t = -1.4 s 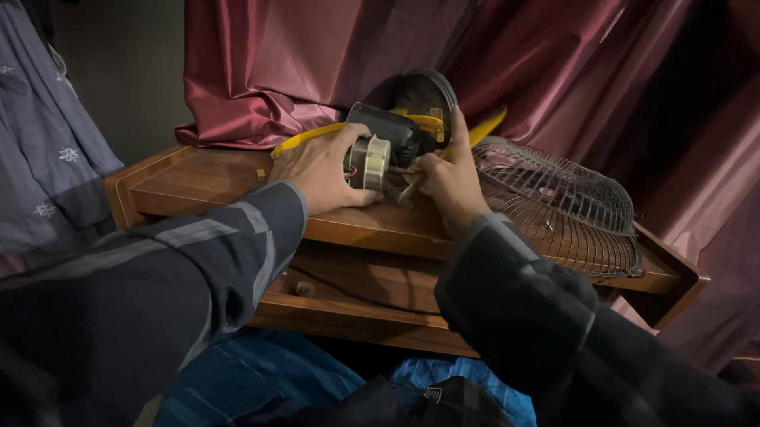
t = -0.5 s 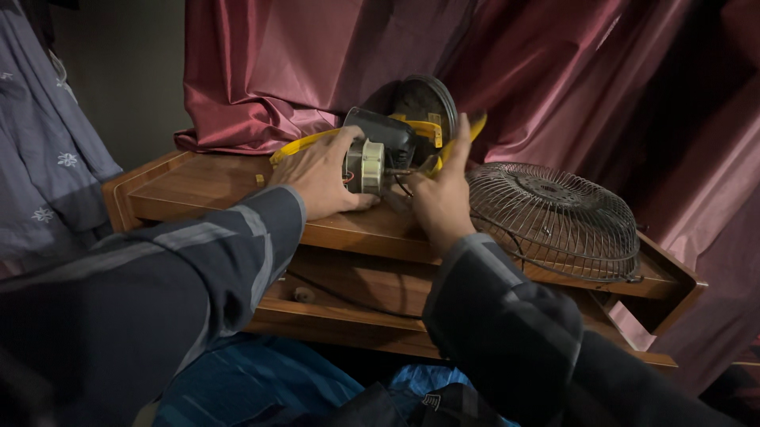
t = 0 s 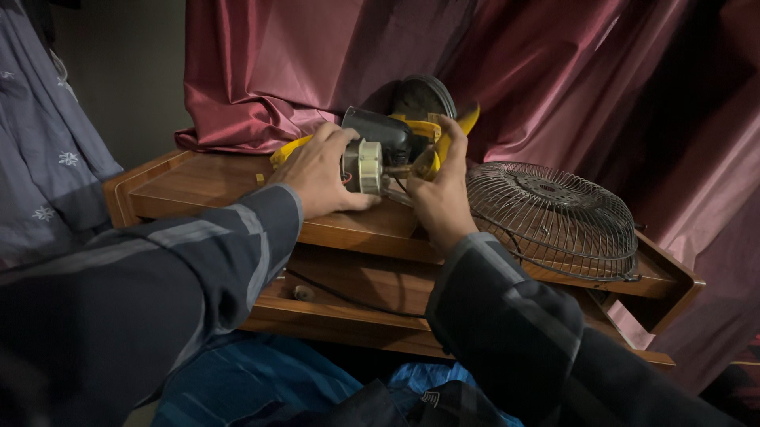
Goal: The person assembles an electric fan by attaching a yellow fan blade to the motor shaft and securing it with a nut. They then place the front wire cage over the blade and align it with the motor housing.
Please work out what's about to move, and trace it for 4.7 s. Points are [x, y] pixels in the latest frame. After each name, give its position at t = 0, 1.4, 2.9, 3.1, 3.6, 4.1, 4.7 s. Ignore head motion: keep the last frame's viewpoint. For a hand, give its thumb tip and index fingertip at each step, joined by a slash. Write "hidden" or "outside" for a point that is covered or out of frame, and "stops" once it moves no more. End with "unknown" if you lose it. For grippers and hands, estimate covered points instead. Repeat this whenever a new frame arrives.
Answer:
yellow three-blade fan propeller: [438, 155] [416, 147] [407, 150] [407, 152] [410, 161] [401, 171] [406, 172]
left hand: [372, 205]/[350, 135] [371, 200]/[346, 138] [369, 198]/[342, 140] [369, 198]/[344, 141] [361, 200]/[333, 139] [363, 203]/[341, 142] [360, 204]/[354, 144]
right hand: [412, 179]/[441, 118] [415, 164]/[418, 134] [399, 165]/[407, 132] [395, 165]/[412, 130] [397, 174]/[416, 139] [406, 163]/[424, 148] [415, 155]/[411, 155]

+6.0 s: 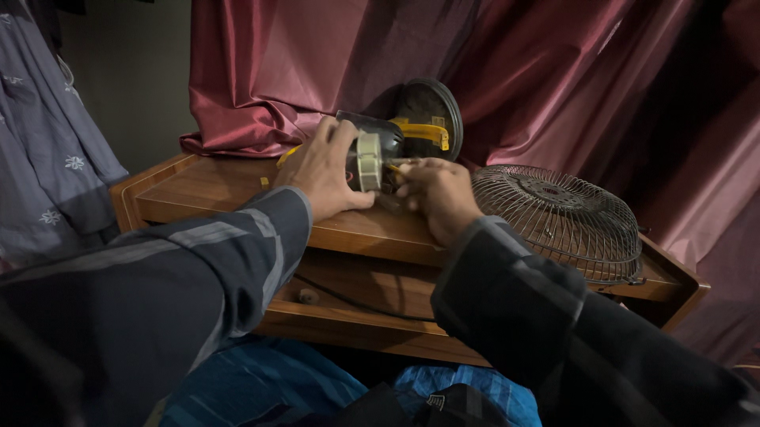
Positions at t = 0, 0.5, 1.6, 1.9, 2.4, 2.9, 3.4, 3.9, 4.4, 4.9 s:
right hand: [409, 169]/[406, 167] [385, 172]/[383, 166] [407, 162]/[401, 159] [409, 157]/[405, 157] [437, 156]/[431, 157] [406, 157]/[403, 167] [422, 155]/[416, 157] [384, 163]/[385, 165] [386, 167]/[386, 170] [395, 165]/[390, 164]

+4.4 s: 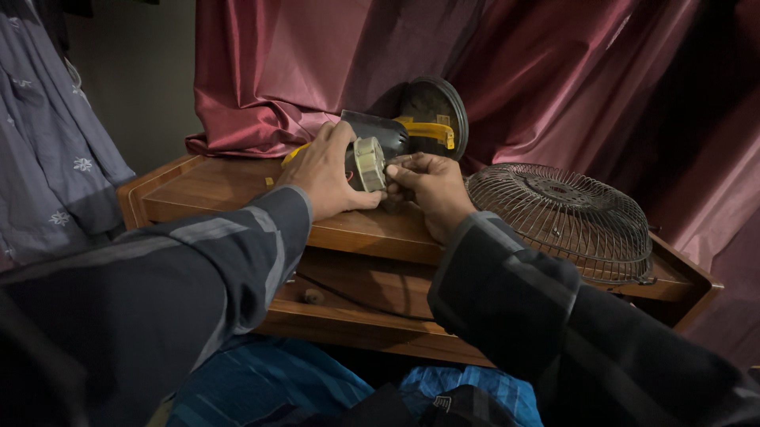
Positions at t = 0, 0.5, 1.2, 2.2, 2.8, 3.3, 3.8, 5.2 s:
metal fan motor: [366, 165] [368, 165] [366, 170] [359, 164] [349, 155] [357, 160] stops
left hand: [376, 201]/[351, 141] [379, 202]/[349, 145] [371, 207]/[347, 147] [368, 199]/[336, 137] [365, 180]/[340, 123] [367, 191]/[354, 127] [368, 189]/[352, 128] [367, 195]/[354, 131]
right hand: [390, 168]/[390, 170] [399, 166]/[394, 165] [387, 169]/[386, 168] [395, 177]/[403, 163] [392, 172]/[393, 174] [382, 191]/[388, 181] [382, 191]/[388, 183] [388, 180]/[397, 185]

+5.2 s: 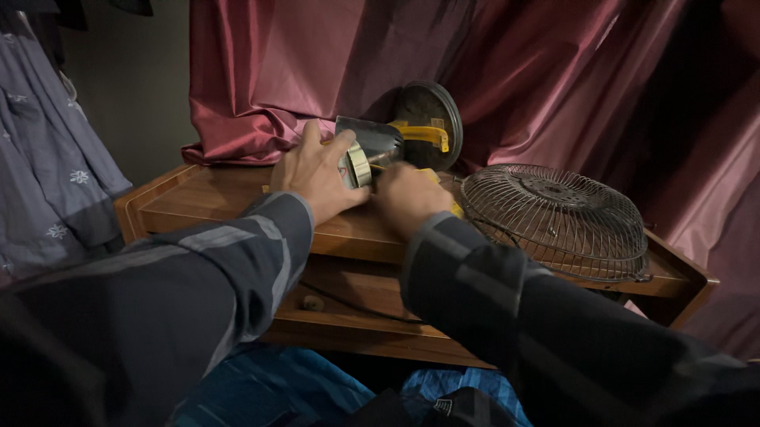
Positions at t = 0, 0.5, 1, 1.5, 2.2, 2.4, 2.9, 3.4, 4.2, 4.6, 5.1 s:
right hand: [386, 183]/[394, 188] [398, 169]/[402, 181] [401, 185]/[414, 185] [394, 159]/[399, 170] [398, 166]/[394, 167] [403, 174]/[398, 178] [380, 165]/[379, 171] [385, 169]/[381, 174] [420, 169]/[421, 166] [436, 177]/[424, 159] [443, 203]/[458, 201]

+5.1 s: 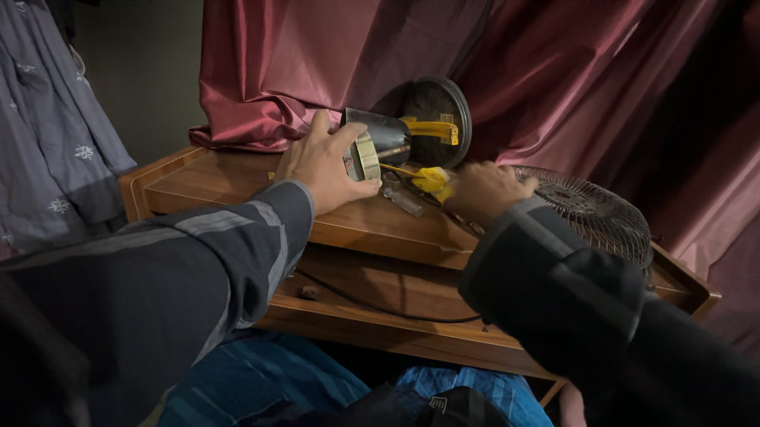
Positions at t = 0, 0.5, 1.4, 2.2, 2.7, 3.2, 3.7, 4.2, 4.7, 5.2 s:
metal fan motor: [362, 158] [364, 159] [358, 158] [363, 161] [361, 159] [352, 152] [359, 154] [358, 171] [360, 172] [366, 173]
yellow three-blade fan propeller: [431, 180] [431, 180] [415, 132] [408, 150] [411, 149] [400, 135] [411, 140] [401, 160] [405, 153] hidden
left hand: [373, 190]/[362, 129] [374, 190]/[361, 128] [368, 190]/[346, 134] [376, 197]/[352, 141] [373, 194]/[353, 140] [372, 188]/[351, 135] [379, 188]/[362, 129] [379, 189]/[373, 134] [377, 167]/[370, 142] [359, 158]/[361, 152]
right hand: [451, 200]/[466, 198] [443, 209]/[460, 212] [419, 136]/[421, 140] [420, 152]/[414, 141] [403, 151]/[414, 131] [436, 156]/[434, 159] [391, 169]/[410, 124] [380, 172]/[392, 123] [376, 159]/[409, 122] [381, 158]/[413, 115]

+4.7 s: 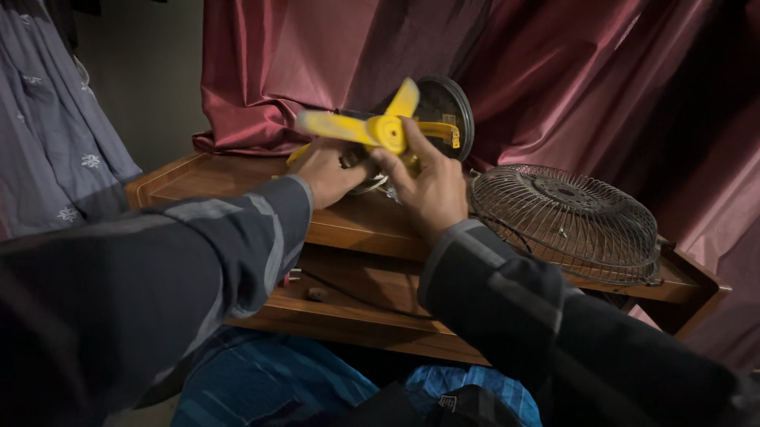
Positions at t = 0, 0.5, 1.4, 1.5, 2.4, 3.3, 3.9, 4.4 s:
left hand: [379, 163]/[372, 138] [360, 154]/[362, 149] [354, 159]/[354, 153] [361, 155]/[367, 140] [369, 155]/[377, 135] [366, 163]/[365, 150] [361, 164]/[365, 146] [361, 165]/[369, 123]
right hand: [377, 155]/[409, 117] [382, 153]/[413, 109] [372, 158]/[402, 128] [376, 158]/[401, 123] [399, 169]/[399, 111] [398, 150]/[392, 120] [403, 158]/[397, 126] [368, 144]/[386, 107]

